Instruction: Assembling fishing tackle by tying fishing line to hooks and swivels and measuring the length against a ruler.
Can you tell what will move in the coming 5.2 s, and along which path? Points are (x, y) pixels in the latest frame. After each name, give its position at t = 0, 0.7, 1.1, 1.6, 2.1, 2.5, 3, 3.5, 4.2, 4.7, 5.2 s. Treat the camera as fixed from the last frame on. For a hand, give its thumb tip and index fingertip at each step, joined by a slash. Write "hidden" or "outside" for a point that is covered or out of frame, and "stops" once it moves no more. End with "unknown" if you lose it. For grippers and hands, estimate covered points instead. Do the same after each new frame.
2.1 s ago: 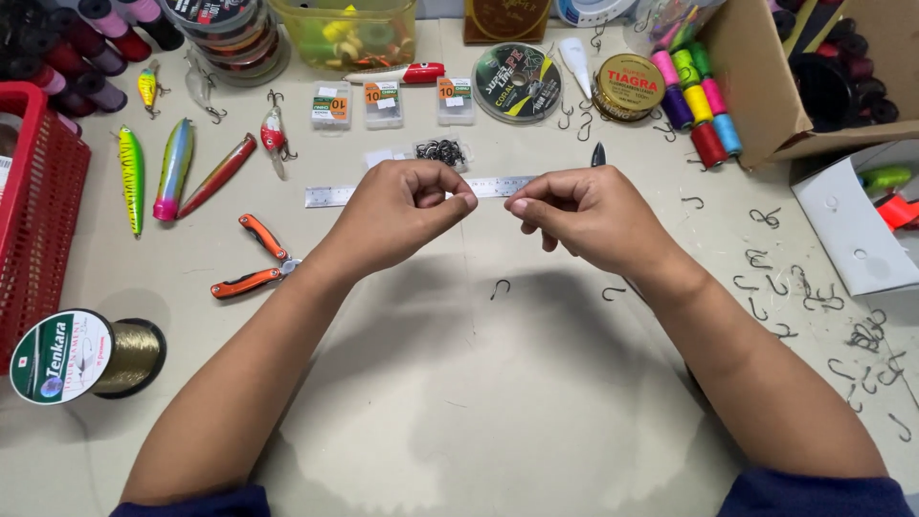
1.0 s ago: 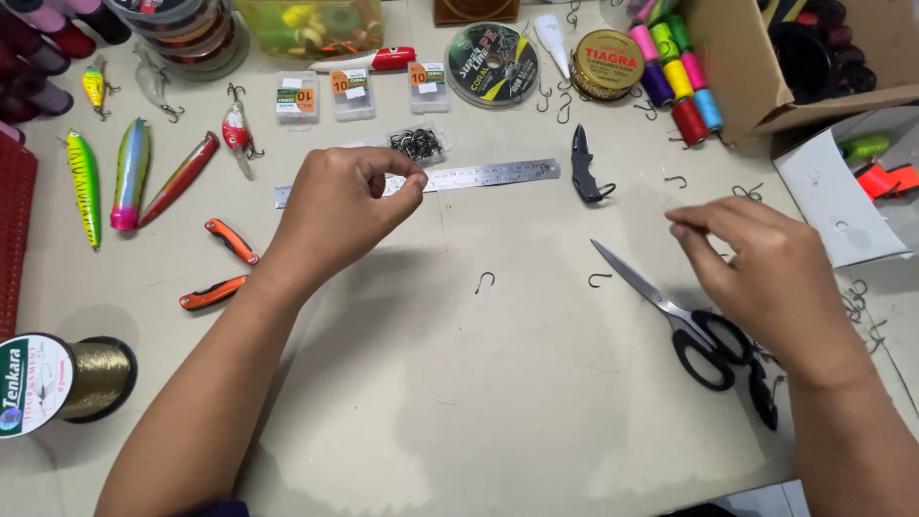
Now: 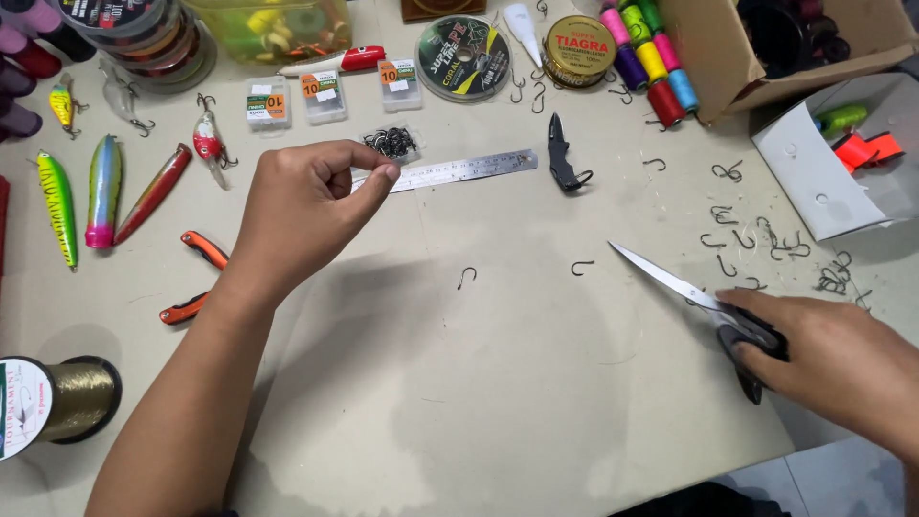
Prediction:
black-handled scissors: (709, 304) (583, 344) (534, 304) (548, 299) (557, 298) (584, 308) (589, 375) (586, 367) stops
thin fishing line: (399, 169) (425, 177) (460, 207) (470, 216) (471, 217) (488, 233) (408, 178) (401, 183) (406, 180) (428, 196) (412, 157)
left hand: (389, 169)/(388, 179) (415, 179)/(416, 187) (448, 208)/(448, 214) (458, 218)/(457, 225) (460, 217)/(460, 227) (476, 235)/(478, 243) (398, 181)/(399, 185) (388, 188)/(395, 184) (390, 191)/(402, 177) (400, 197)/(424, 188) (380, 147)/(389, 146)
right hand: (748, 350)/(724, 299) (631, 378)/(557, 384) (574, 332)/(515, 348) (583, 326)/(525, 338) (587, 328)/(535, 337) (608, 341)/(564, 349) (623, 416)/(603, 372) (549, 266)/(558, 267) (814, 406)/(792, 370) (437, 199)/(429, 206) (450, 158)/(435, 158)

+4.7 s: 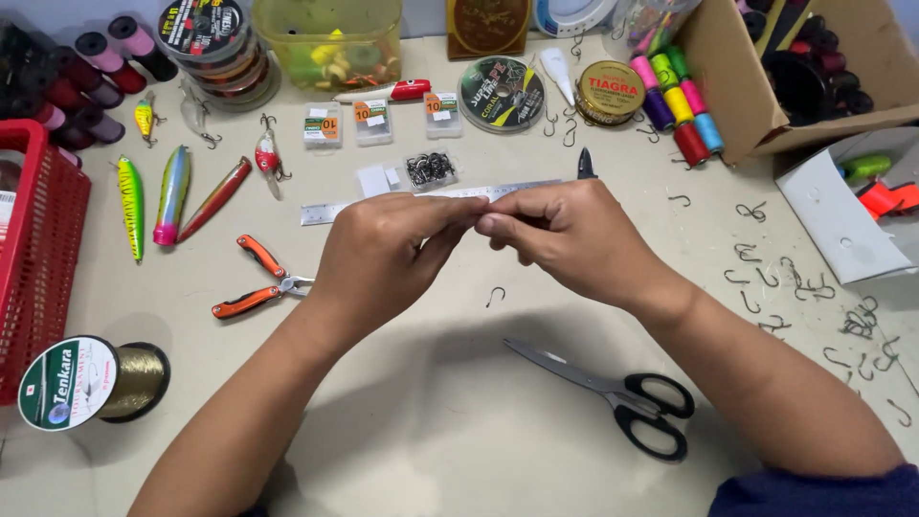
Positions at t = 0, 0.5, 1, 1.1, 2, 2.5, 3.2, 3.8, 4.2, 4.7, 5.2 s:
thin fishing line: (482, 215) (474, 180) (462, 175) (460, 177) (377, 210) (373, 209) (365, 206) (364, 205) (365, 206) (363, 198) (457, 152)
left hand: (458, 215)/(482, 208) (448, 170)/(457, 170) (454, 175)/(457, 182) (453, 178)/(456, 185) (307, 212)/(316, 208) (307, 218)/(311, 214) (292, 213)/(293, 207) (292, 213)/(295, 205) (293, 208)/(294, 203) (284, 182)/(286, 176) (453, 145)/(448, 158)
right hand: (490, 219)/(481, 225) (507, 183)/(492, 182) (466, 180)/(467, 170) (466, 181)/(467, 183) (439, 207)/(432, 210) (437, 196)/(435, 193) (437, 195)/(434, 194) (437, 195)/(436, 196) (436, 193)/(436, 194) (439, 203)/(441, 203) (519, 128)/(460, 78)

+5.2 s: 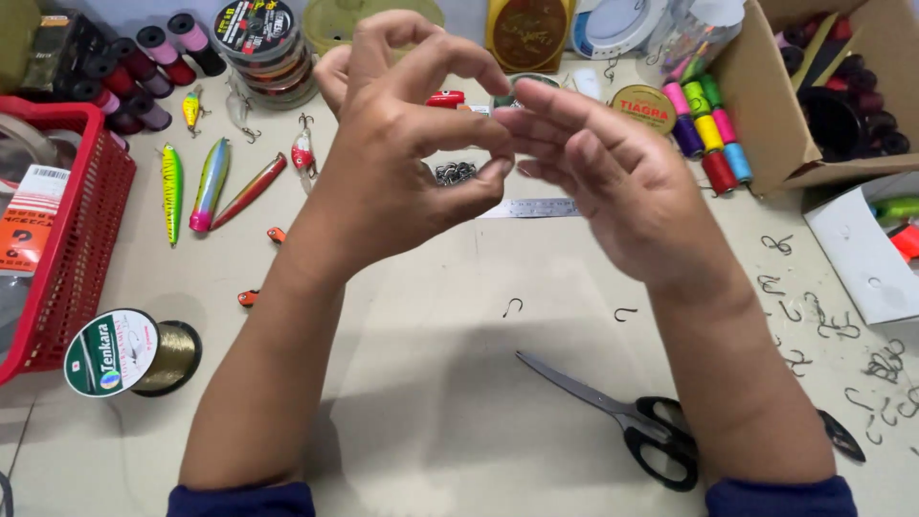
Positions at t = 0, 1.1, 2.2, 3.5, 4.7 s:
Tenkara spool of gold fishing line: (132, 353) (132, 353) (132, 353) (135, 361) (115, 388)
thin fishing line: (513, 161) (521, 187) (484, 204) (670, 237) hidden
left hand: (509, 153)/(503, 166) (515, 179)/(519, 179) (465, 188)/(469, 172) (141, 413)/(80, 362) (131, 401)/(90, 362)
right hand: (583, 143)/(522, 90) (523, 192)/(478, 184) (502, 203)/(489, 207) (693, 236)/(675, 229) (902, 182)/outside

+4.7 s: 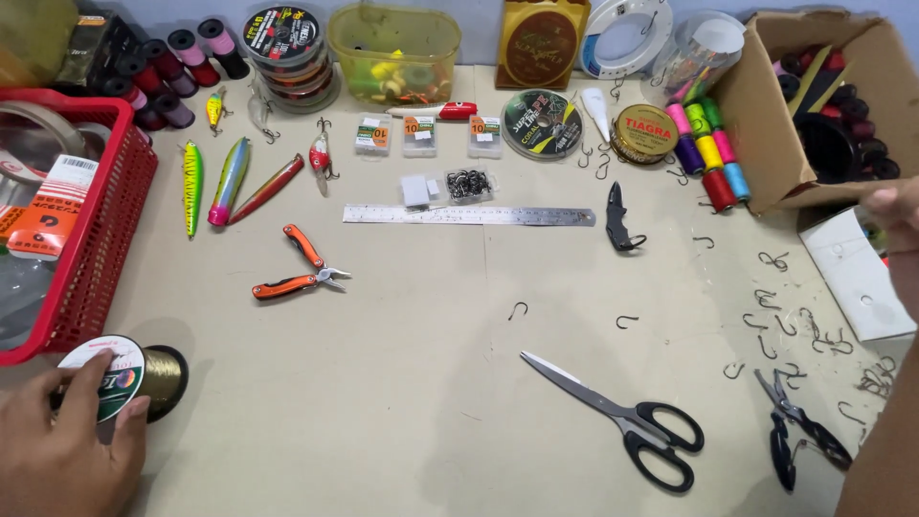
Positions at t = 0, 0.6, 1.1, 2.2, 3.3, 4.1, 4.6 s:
thin fishing line: hidden (682, 152) (512, 192) (500, 120) (520, 168) (536, 183) (542, 182)
left hand: (138, 393)/(99, 354) (206, 349)/(221, 308) (420, 111)/(450, 82) (496, 124)/(514, 75) (501, 158)/(488, 171) (516, 194)/(533, 163) (548, 195)/(548, 179)
right hand: (876, 194)/(901, 214) (699, 154)/(690, 144) (522, 191)/(513, 200) (496, 128)/(492, 127) (542, 176)/(538, 164) (542, 184)/(538, 188) (549, 181)/(546, 183)

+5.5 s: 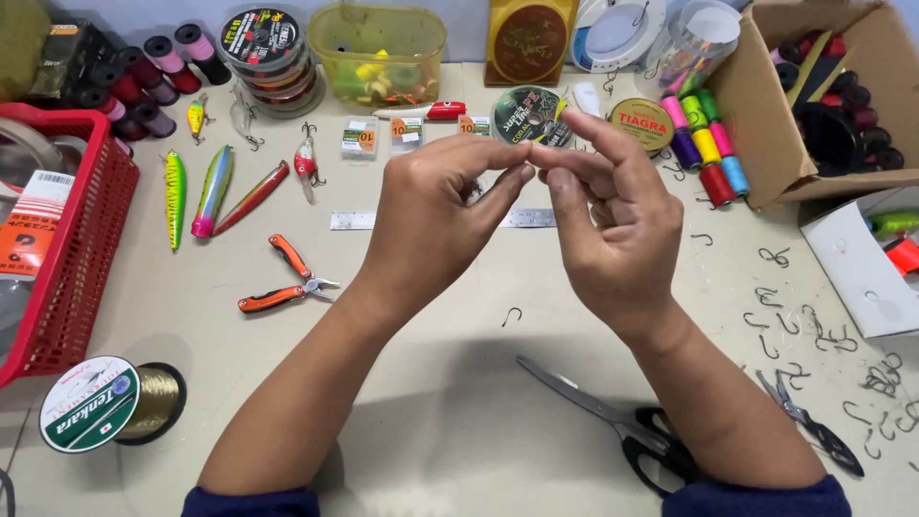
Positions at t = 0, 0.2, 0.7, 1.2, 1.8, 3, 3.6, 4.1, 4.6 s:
thin fishing line: (531, 161) (531, 147) (530, 148) (546, 163) (533, 171) (534, 183) (545, 177) (538, 182) (529, 187)
left hand: (531, 169)/(534, 159) (529, 155)/(532, 147) (517, 149)/(532, 156) (525, 162)/(552, 170) (527, 176)/(534, 189) (518, 189)/(512, 206) (514, 176)/(512, 199) (522, 187)/(516, 195) (519, 200)/(504, 204)
right hand: (555, 176)/(571, 120) (559, 205)/(590, 130) (591, 178)/(614, 114) (566, 172)/(565, 164) (541, 183)/(542, 170) (554, 169)/(549, 170) (560, 169)/(558, 170) (556, 176)/(555, 174) (542, 177)/(542, 180)

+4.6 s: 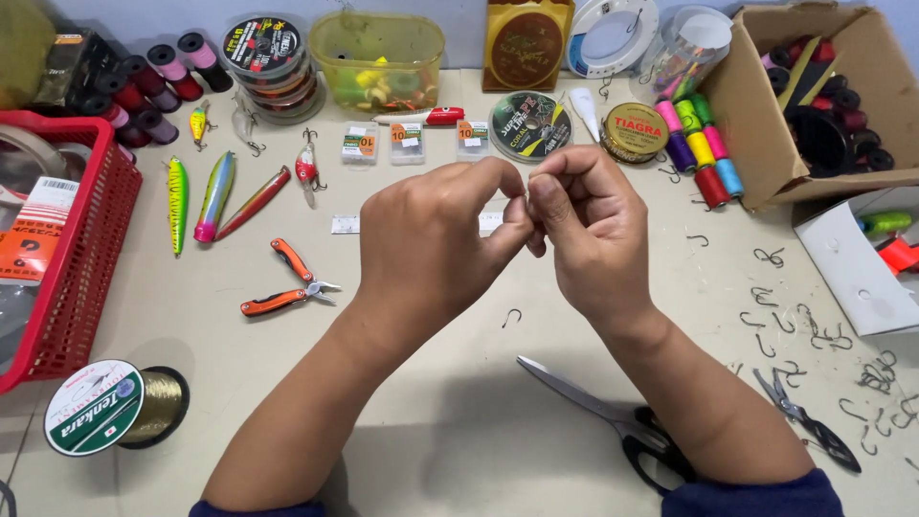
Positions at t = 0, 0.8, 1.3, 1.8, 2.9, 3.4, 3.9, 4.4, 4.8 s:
thin fishing line: (527, 190) (545, 177) (535, 210) (531, 207) (545, 186) (554, 172) (530, 208) (533, 239) (530, 209)
left hand: (517, 202)/(502, 206) (531, 184)/(516, 196) (522, 207)/(527, 219) (525, 202)/(523, 220) (511, 179)/(504, 214) (522, 184)/(544, 172) (508, 214)/(512, 219) (521, 237)/(525, 250) (519, 206)/(525, 216)
right hand: (539, 179)/(540, 183) (554, 175)/(550, 174) (553, 205)/(570, 162) (530, 217)/(550, 203) (559, 173)/(562, 177) (559, 164)/(559, 176) (553, 190)/(577, 174) (558, 234)/(581, 221) (547, 215)/(543, 201)

